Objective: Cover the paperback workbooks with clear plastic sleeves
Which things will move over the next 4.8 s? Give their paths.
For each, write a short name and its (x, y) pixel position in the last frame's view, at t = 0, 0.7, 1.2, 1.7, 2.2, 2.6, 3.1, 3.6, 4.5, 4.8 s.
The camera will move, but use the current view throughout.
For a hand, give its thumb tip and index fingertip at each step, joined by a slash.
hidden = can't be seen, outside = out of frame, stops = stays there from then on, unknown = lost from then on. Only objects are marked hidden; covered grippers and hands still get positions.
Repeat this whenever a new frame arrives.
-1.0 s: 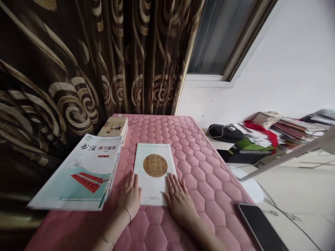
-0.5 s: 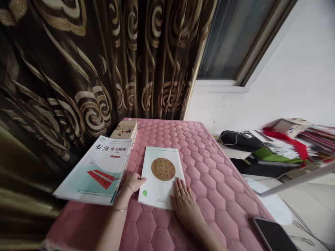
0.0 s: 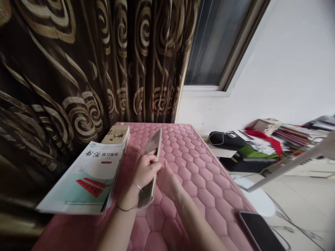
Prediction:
white and teal calligraphy workbook: (152, 166) (161, 181) (164, 178) (163, 177) (163, 177) (163, 177) (163, 177) (163, 177) (164, 161) (163, 161)
left hand: (160, 165)/(156, 171) (139, 172)/(139, 169) (142, 170)/(144, 165) (160, 162)/(161, 154) (152, 158)/(150, 151) (157, 191)/(158, 178) (144, 195)/(147, 181) (146, 196)/(147, 181) (144, 163)/(145, 157) (142, 165)/(144, 161)
right hand: (163, 160)/(149, 163) (175, 169)/(172, 174) (180, 167)/(180, 170) (160, 159)/(160, 153) (167, 155)/(172, 150) (164, 195)/(161, 182) (178, 203)/(177, 188) (178, 204)/(177, 190) (181, 162)/(181, 167) (179, 163)/(180, 167)

